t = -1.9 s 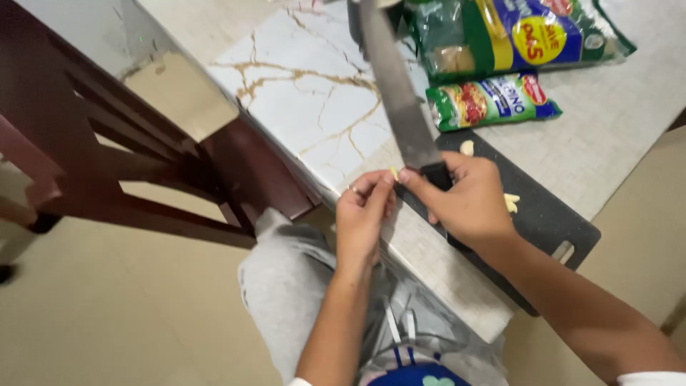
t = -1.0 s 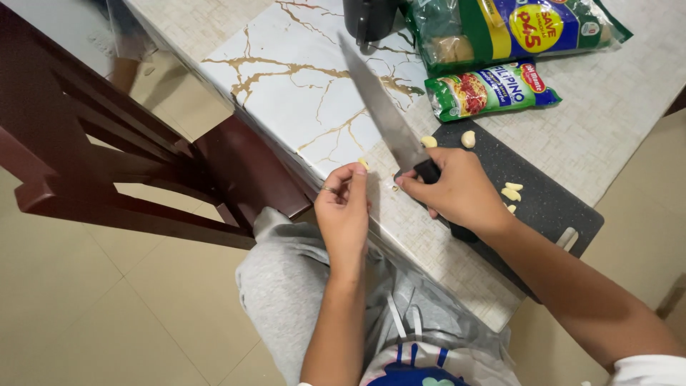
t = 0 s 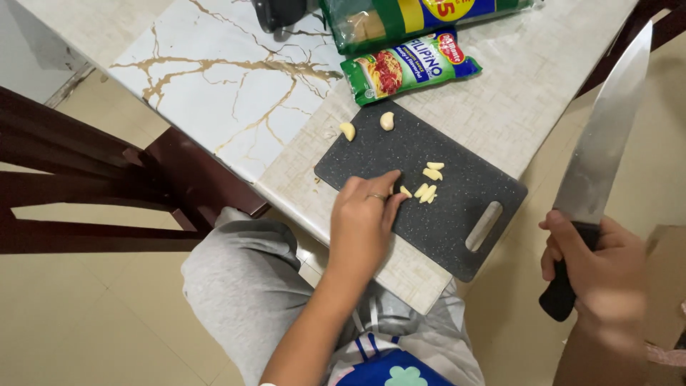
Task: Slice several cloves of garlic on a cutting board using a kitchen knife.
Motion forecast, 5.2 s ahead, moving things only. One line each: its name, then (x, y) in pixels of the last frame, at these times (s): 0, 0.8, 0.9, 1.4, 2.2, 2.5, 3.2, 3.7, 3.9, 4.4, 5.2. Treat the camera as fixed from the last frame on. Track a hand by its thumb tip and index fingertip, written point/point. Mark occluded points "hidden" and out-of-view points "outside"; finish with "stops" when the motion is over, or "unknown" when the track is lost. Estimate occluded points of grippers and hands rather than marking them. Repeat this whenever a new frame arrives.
kitchen knife with black handle: (593, 172) (579, 195) (576, 197) (556, 209) (418, 215) (416, 214) (414, 221) (412, 218) (412, 219) (395, 222) (404, 216)
peeled garlic clove: (387, 121) (387, 121) (387, 121) (387, 150) (387, 193) stops
left hand: (403, 196)/(396, 175) (411, 223)/(440, 180) (413, 218)/(438, 181) (384, 130)/(394, 112) (387, 207)/(382, 192) (386, 209)/(383, 196) (387, 210)/(384, 199) (386, 212)/(382, 203) stops
right hand: (552, 216)/(549, 229) (545, 227)/(541, 238) (546, 227)/(540, 238) (530, 240)/(524, 244) (434, 269)/(433, 215) (430, 266)/(428, 211) (426, 270)/(429, 221) (415, 283)/(416, 221) (415, 285)/(418, 219) (400, 292)/(389, 227) (412, 273)/(409, 221)

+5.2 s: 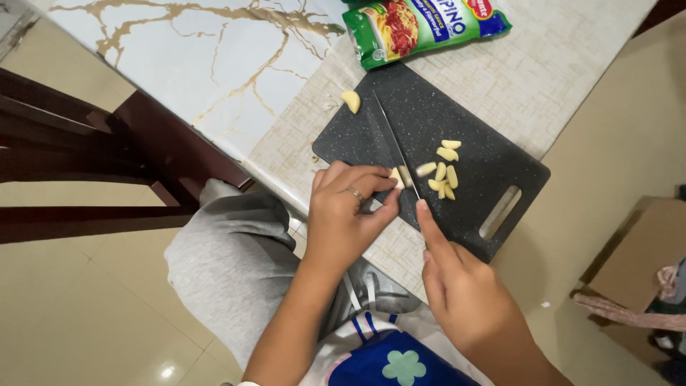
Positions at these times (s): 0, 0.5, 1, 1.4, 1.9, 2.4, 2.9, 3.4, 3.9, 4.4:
kitchen knife with black handle: (417, 198) (417, 201) (412, 202) (415, 202) (413, 203) (409, 195) (415, 197) (414, 197) (416, 197) (429, 191)
left hand: (393, 198)/(390, 188) (391, 197)/(386, 189) (391, 197)/(385, 189) (391, 199)/(384, 192) (390, 199)/(384, 194) (389, 199)/(384, 193) (389, 200)/(384, 192) (388, 196)/(385, 191) (378, 191)/(374, 175) (331, 161)/(307, 142)
right hand: (426, 262)/(423, 204) (429, 257)/(431, 199) (424, 258)/(425, 204) (422, 259)/(423, 199) (423, 258)/(420, 195) (418, 249)/(414, 185) (428, 250)/(424, 190) (427, 249)/(423, 186) (432, 252)/(429, 188) (447, 254)/(450, 193)

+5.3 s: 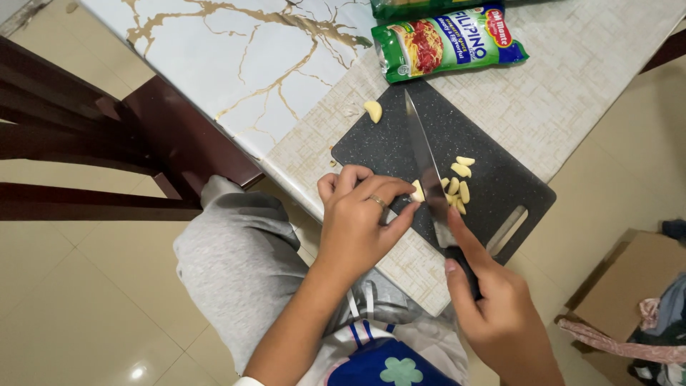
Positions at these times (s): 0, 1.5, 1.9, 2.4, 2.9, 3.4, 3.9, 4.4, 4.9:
kitchen knife with black handle: (439, 209) (436, 216) (432, 208) stops
right hand: (450, 267)/(453, 206) (446, 270)/(447, 216) (435, 258)/(440, 204) (439, 263)/(439, 203) (438, 264)/(440, 201) (437, 263)/(442, 206) (430, 260)/(438, 201) (433, 258)/(435, 205) (444, 263)/(443, 201)

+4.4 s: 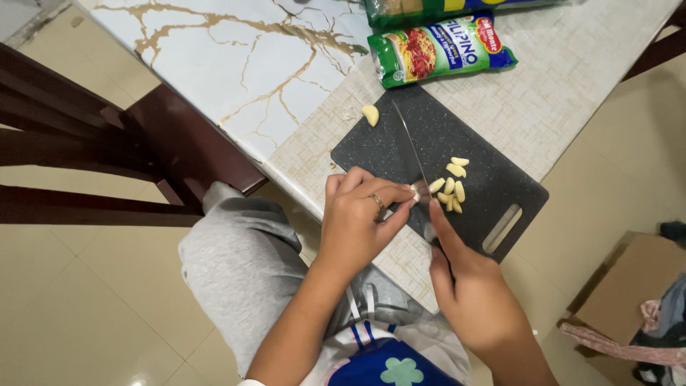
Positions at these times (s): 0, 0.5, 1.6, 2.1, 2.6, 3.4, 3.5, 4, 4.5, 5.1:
kitchen knife with black handle: (427, 207) (430, 208) (450, 195) (431, 209) (428, 210) (427, 212) (425, 208) (429, 208) (427, 210) (424, 211)
right hand: (434, 255)/(436, 203) (445, 260)/(443, 199) (461, 249)/(469, 192) (441, 256)/(442, 200) (441, 257)/(439, 202) (442, 257)/(442, 204) (434, 247)/(436, 195) (438, 252)/(441, 198) (435, 253)/(438, 196) (436, 258)/(437, 204)

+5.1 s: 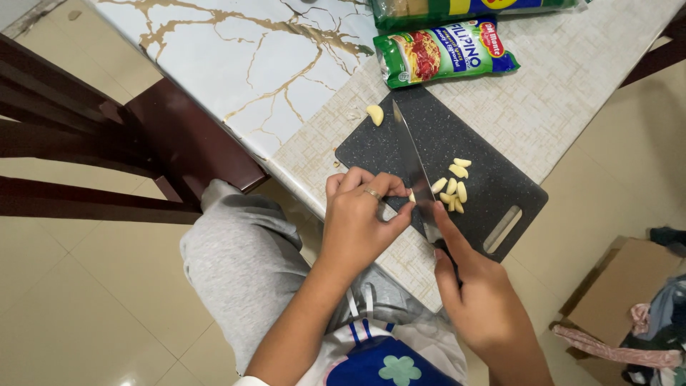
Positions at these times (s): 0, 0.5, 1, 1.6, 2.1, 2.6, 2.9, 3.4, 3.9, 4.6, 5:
kitchen knife with black handle: (427, 209) (428, 209) (448, 211) (482, 204) (488, 209) (493, 215) stops
peeled garlic clove: (412, 196) (414, 198) (418, 196) (417, 196) (423, 197) (421, 205) (414, 207) (414, 210) (413, 211) hidden hidden
left hand: (409, 210)/(402, 192) (409, 209)/(403, 192) (411, 207)/(405, 192) (430, 220)/(420, 182) (428, 225)/(422, 189) (407, 206)/(419, 201) (401, 205)/(417, 200) (402, 205)/(416, 202) (404, 206)/(408, 206) (382, 187)/(385, 187) (380, 188)/(385, 188)
right hand: (437, 256)/(439, 202) (432, 259)/(436, 196) (461, 273)/(468, 217) (486, 261)/(500, 204) (493, 268)/(505, 210) (496, 264)/(511, 210) (502, 266)/(514, 214) (503, 266)/(514, 210) (500, 267)/(512, 212) stops

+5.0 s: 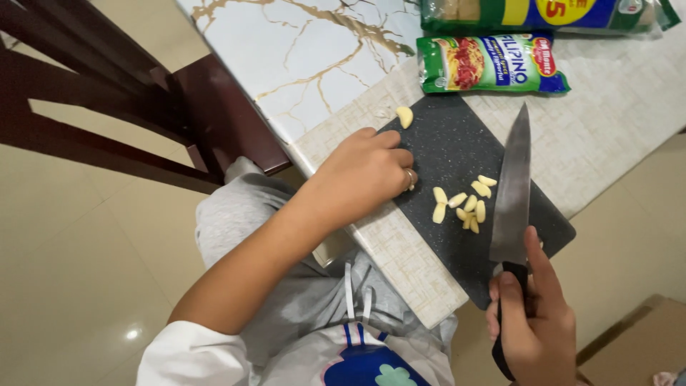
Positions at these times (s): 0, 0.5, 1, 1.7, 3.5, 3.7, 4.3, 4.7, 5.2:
kitchen knife with black handle: (510, 234) (511, 232) (505, 231) (506, 234) (527, 212) (548, 216) (576, 245) (581, 249) (508, 253)
peeled garlic clove: hidden hidden hidden (417, 182) (433, 164) stops
left hand: (394, 183)/(399, 184) (396, 184)/(394, 187) (395, 184)/(397, 185) (403, 184)/(421, 175) (192, 135)/(202, 123) (166, 143)/(174, 130) (119, 146)/(123, 132) unknown
right hand: (507, 283)/(528, 232) (508, 283)/(531, 232) (504, 282)/(523, 231) (501, 285)/(521, 234) (504, 269)/(548, 221) (527, 277)/(573, 234) (537, 307)/(589, 267) (552, 320)/(607, 277) (491, 309)/(528, 263)

